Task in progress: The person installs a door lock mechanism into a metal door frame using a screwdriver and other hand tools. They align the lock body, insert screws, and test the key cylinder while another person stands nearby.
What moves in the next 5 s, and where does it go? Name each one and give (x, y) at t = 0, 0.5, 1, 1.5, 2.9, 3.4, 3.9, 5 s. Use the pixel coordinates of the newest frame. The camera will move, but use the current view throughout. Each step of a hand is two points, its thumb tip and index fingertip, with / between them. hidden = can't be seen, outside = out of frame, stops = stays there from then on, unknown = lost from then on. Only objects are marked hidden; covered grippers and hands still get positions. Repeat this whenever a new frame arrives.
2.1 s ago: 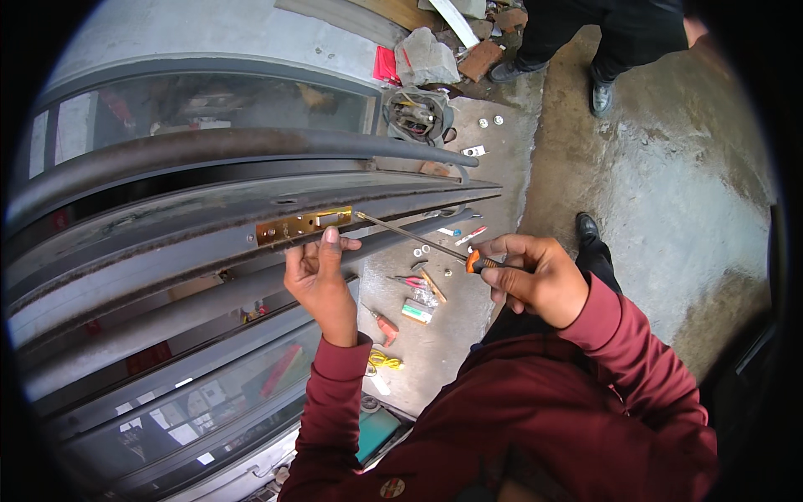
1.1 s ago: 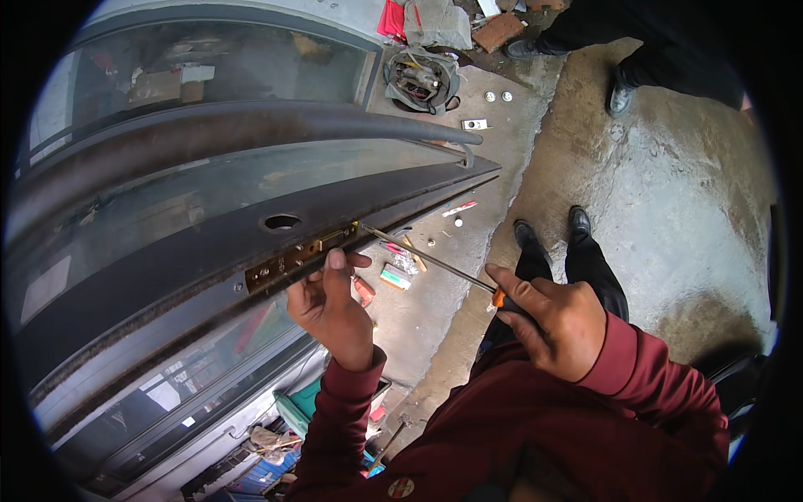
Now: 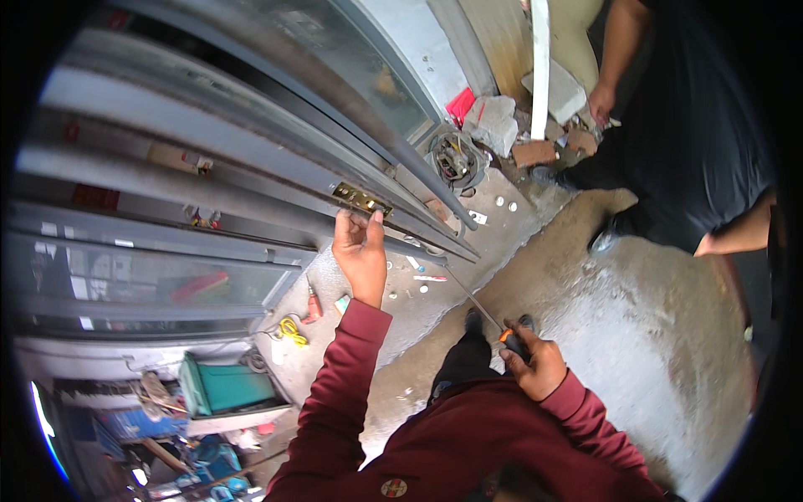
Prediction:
orange and black screwdriver: (492, 321) (457, 345) (351, 369) (350, 373) (526, 344) (523, 337) (426, 346) (382, 333)
brass lock cylinder: (424, 289) (424, 289) (424, 289) (424, 289) (427, 288) (430, 306) (414, 363) (422, 328)
left hand: (378, 217)/(362, 206) (432, 343)/(454, 338) (337, 360)/(352, 369) (341, 367)/(354, 374) (437, 288)/(425, 286) (438, 307)/(431, 304) (415, 365)/(422, 356) (411, 353)/(405, 325)
right hand: (506, 355)/(510, 326) (480, 373)/(485, 360) (423, 392)/(430, 375) (391, 398)/(398, 379) (517, 353)/(525, 359) (518, 350)/(526, 349) (435, 361)/(439, 351) (424, 332)/(418, 314)

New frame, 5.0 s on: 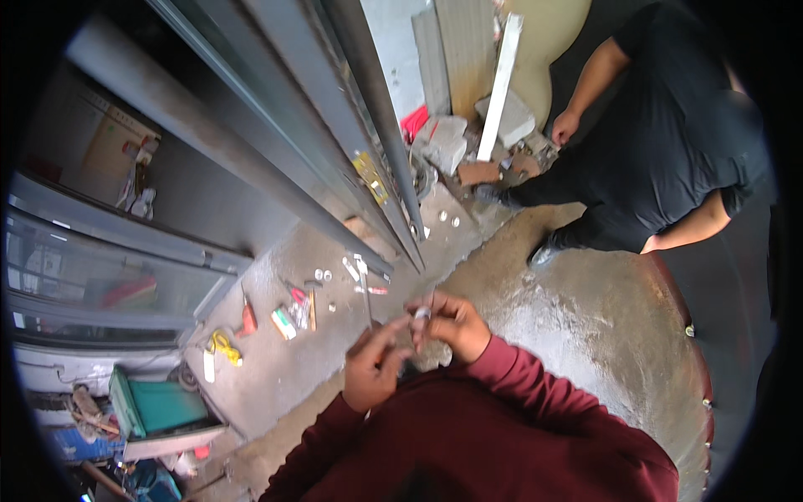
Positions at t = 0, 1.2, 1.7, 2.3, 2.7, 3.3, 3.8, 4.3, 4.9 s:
orange and black screwdriver: (371, 326) (355, 286) (364, 269) (363, 262) (362, 267) (353, 273) (365, 287) (423, 291) (414, 311)
brass lock cylinder: (420, 316) (430, 157) (423, 152) (390, 148) (381, 145) (376, 158) (361, 175) (428, 140) (469, 117)
left hand: (403, 347)/(398, 316) (348, 262)/(343, 249) (358, 244)/(351, 234) (348, 232)/(342, 220) (348, 233)/(341, 219) (353, 247)/(346, 233) (377, 267)/(370, 252) (433, 290)/(426, 272) (421, 311)/(420, 294)
right hand: (417, 322)/(407, 307) (438, 170)/(410, 164) (422, 173)/(402, 171) (384, 171)/(372, 154) (379, 166)/(368, 149) (383, 170)/(369, 155) (396, 150)/(385, 146) (429, 148)/(414, 128) (459, 134)/(440, 116)

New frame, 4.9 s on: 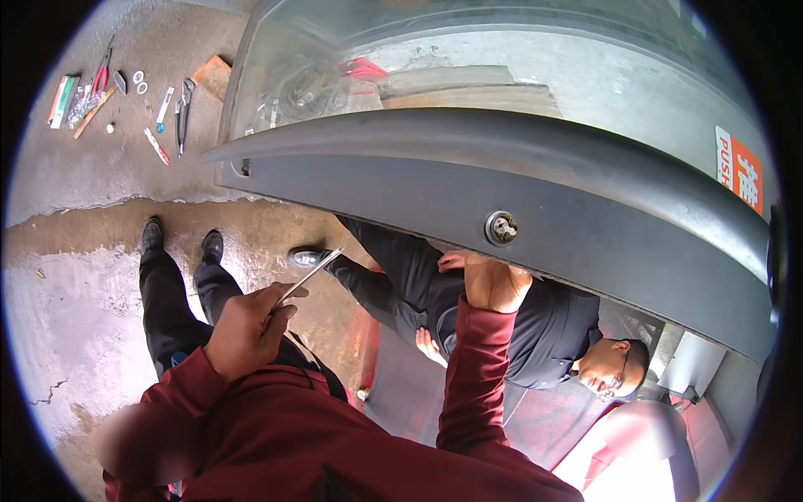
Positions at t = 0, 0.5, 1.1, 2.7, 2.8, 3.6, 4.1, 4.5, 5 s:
orange and black screwdriver: (276, 305) (269, 308) (266, 312) (215, 355) (205, 354) (69, 245) (119, 128) (137, 101) (121, 97)
brass lock cylinder: (503, 228) (508, 224) (492, 211) (412, 221) (397, 233) (203, 308) hidden hidden hidden
left hand: (288, 313)/(300, 293) (277, 314)/(292, 298) (281, 321)/(291, 303) (234, 347)/(233, 327) (223, 344)/(224, 325) (78, 243)/(78, 235) (130, 125)/(127, 117) (147, 97)/(143, 88) (135, 89)/(136, 93)
right hand: (517, 260)/(516, 222) (525, 248)/(524, 215) (513, 244)/(520, 217) (430, 226)/(421, 215) (413, 234)/(402, 224) (198, 276)/(195, 295) (180, 290)/(181, 302) (186, 258)/(182, 266) (183, 252)/(184, 260)

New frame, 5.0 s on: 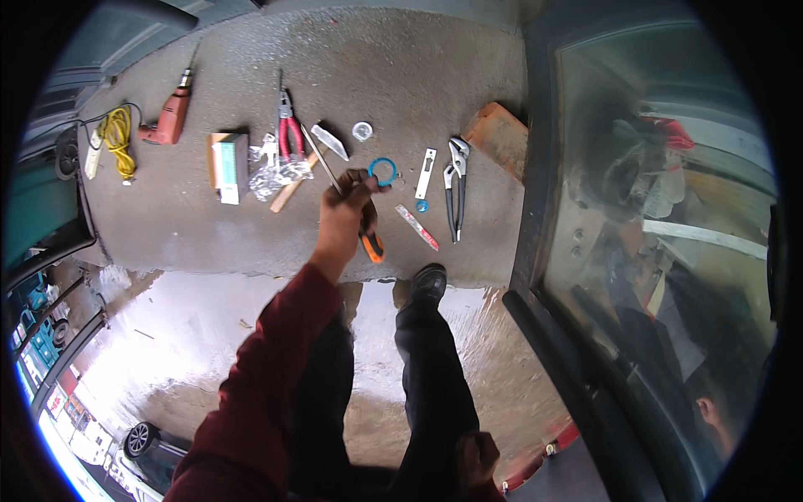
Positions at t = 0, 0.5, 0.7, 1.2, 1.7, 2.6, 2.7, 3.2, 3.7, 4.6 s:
orange and black screwdriver: (344, 196) (174, 496) outside hidden hidden hidden hidden hidden hidden hidden
silver and blue trim ring: (383, 171) outside hidden outside outside hidden hidden hidden hidden hidden
left hand: (369, 181)/(373, 186) outside outside outside outside unknown
right hand: (468, 439)/(465, 439) outside outside unknown

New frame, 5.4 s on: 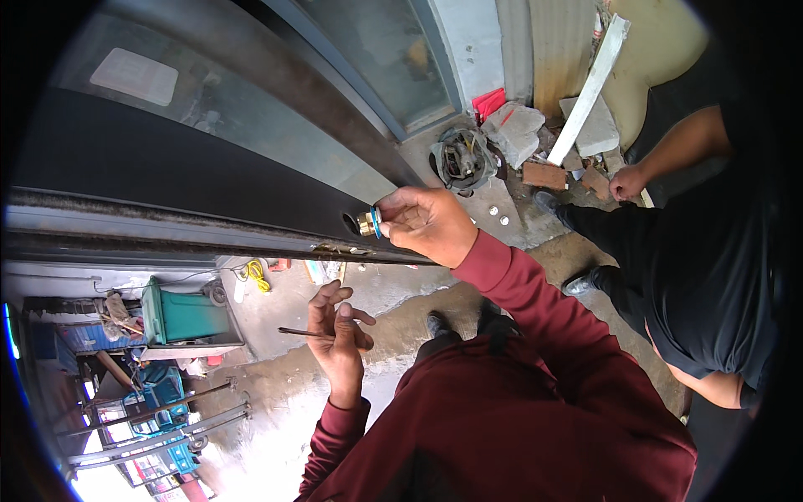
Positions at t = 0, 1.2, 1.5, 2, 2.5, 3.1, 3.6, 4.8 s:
orange and black screwdriver: (329, 336) (386, 306) (393, 328) (382, 333) stops
brass lock cylinder: (369, 223) (378, 204) (411, 199) (430, 191) (445, 187) (415, 203) (435, 195) (413, 200)
left hand: (347, 306)/(337, 284) (381, 290)/(374, 276) (390, 307)/(377, 288) (386, 316)/(373, 297) (384, 322)/(375, 306) (389, 321)/(381, 308) stops
right hand: (382, 231)/(378, 215) (415, 201)/(400, 188) (436, 211)/(414, 175) (439, 210)/(436, 187) (447, 203)/(445, 165) (415, 231)/(412, 178) (427, 209)/(432, 162) (401, 203)/(412, 184)

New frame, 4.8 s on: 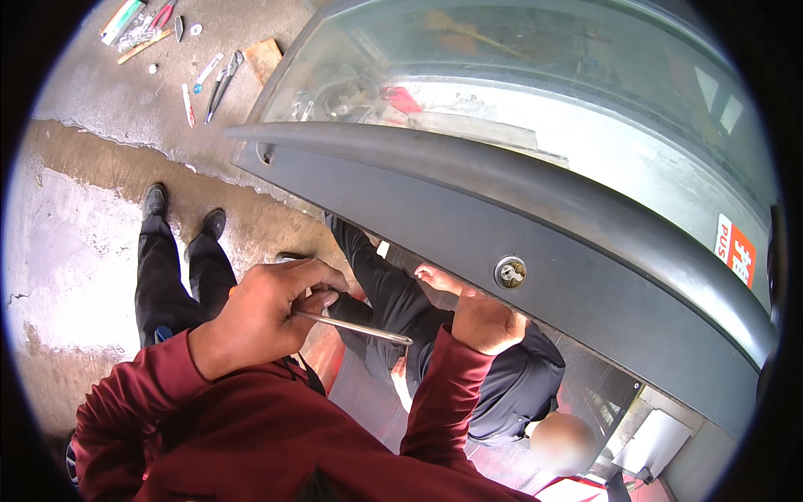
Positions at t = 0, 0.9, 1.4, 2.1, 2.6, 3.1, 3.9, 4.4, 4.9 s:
orange and black screwdriver: (314, 318) (294, 318) (297, 317) (300, 314) (301, 314) (300, 314) (296, 320) (295, 324) (302, 321)
brass lock cylinder: (511, 272) (500, 267) (505, 268) (504, 269) (504, 269) (503, 268) (502, 263) (499, 261) (467, 233)
left hand: (323, 298)/(343, 288) (314, 305)/(329, 295) (313, 304)/(330, 293) (315, 303)/(329, 292) (314, 301)/(329, 290) (313, 300)/(329, 289) (310, 308)/(326, 299) (313, 312)/(327, 302) (326, 320)/(349, 307)
right hand: (537, 298)/(525, 271) (520, 295)/(517, 269) (521, 291)/(516, 261) (522, 293)/(522, 259) (528, 290)/(525, 262) (528, 294)/(525, 263) (525, 289)/(517, 262) (518, 287)/(513, 262) (493, 271)/(493, 271)

